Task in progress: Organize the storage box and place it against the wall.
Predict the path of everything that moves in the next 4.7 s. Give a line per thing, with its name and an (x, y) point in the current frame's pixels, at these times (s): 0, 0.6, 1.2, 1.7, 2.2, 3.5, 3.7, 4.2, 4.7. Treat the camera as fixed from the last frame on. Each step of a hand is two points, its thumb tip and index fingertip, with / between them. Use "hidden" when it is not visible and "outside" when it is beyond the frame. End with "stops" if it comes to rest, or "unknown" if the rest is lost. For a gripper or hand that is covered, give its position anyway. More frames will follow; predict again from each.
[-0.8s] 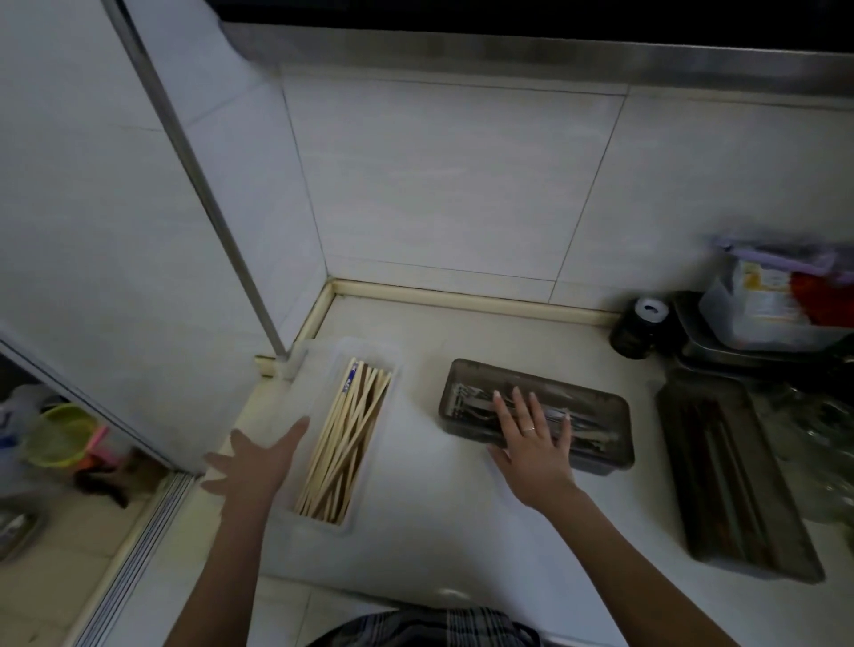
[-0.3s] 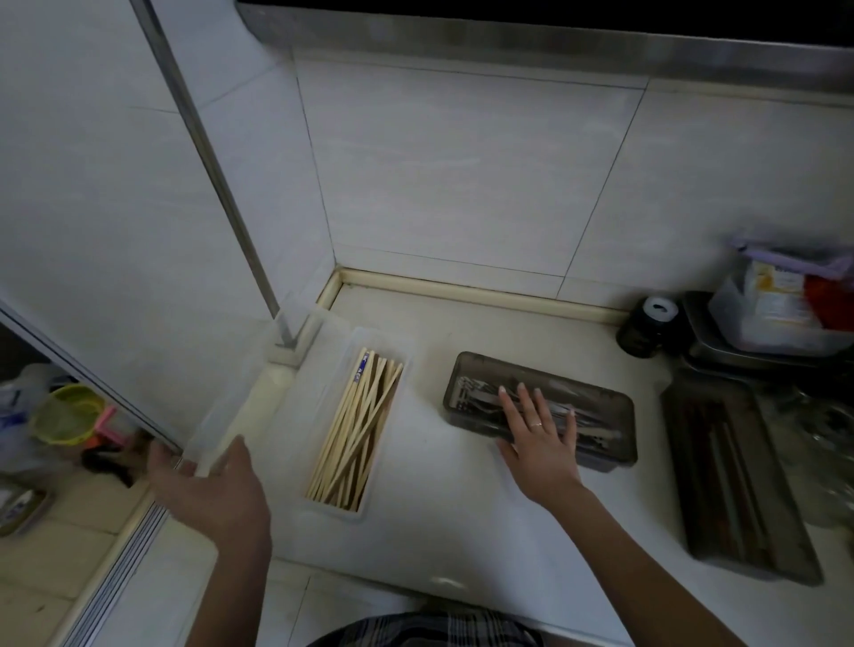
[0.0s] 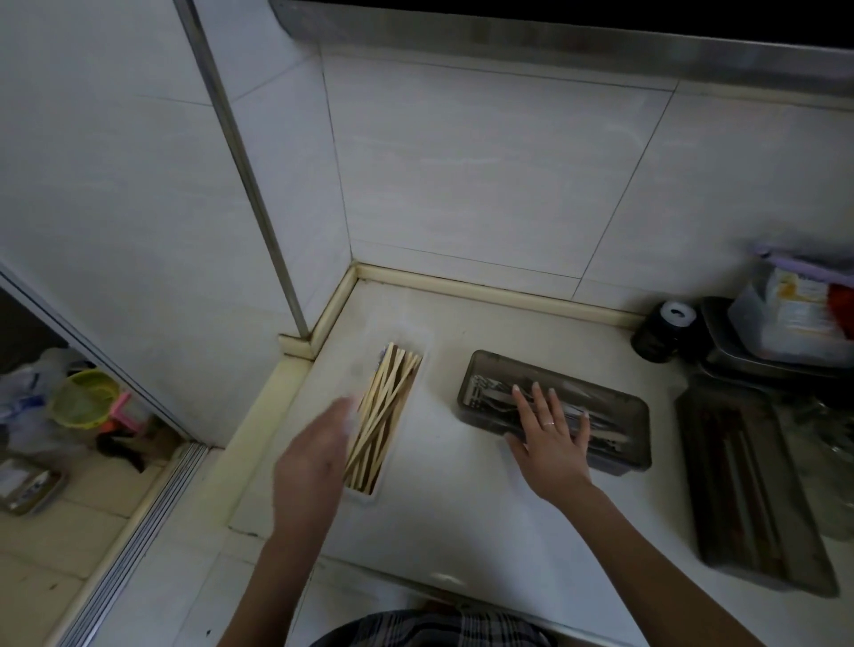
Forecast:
clear lidded box of light chopsticks: (378, 416) (385, 388) (389, 357) (406, 312) (413, 280) stops
smoky gray box of metal cutlery: (554, 411) (554, 411) (554, 411) (554, 411) (554, 411) (557, 302) (556, 293) (564, 294) (564, 294)
smoky gray box of dark chopsticks: (751, 486) (751, 486) (751, 486) (751, 486) (751, 486) (751, 486) (751, 486) (744, 513) (657, 473)
left hand: (346, 421)/(345, 392) (390, 476)/(388, 410) (358, 425)/(375, 366) (384, 352)/(381, 294) (384, 302)/(374, 258) (507, 321)/(525, 293) (505, 313)/(522, 286) (504, 321)/(522, 287) (562, 363)/(577, 349)
right hand: (510, 427)/(521, 384) (452, 388)/(425, 337) (443, 367)/(423, 326) (478, 346)/(452, 308) (467, 337)/(452, 285) (577, 349)/(557, 299) (577, 337)/(552, 294) (701, 395)/(764, 375) (624, 456)/(659, 385)

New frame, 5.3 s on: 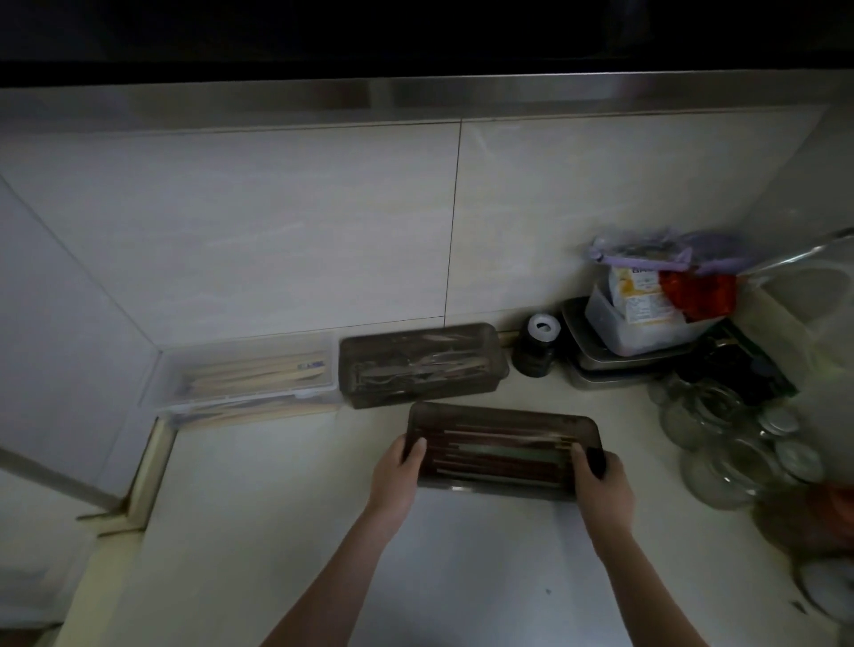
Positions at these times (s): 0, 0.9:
smoky gray box of dark chopsticks: (504, 452) (423, 347)
left hand: (422, 439)/(427, 436) (346, 344)/(337, 349)
right hand: (577, 447)/(586, 455) (494, 327)/(503, 321)

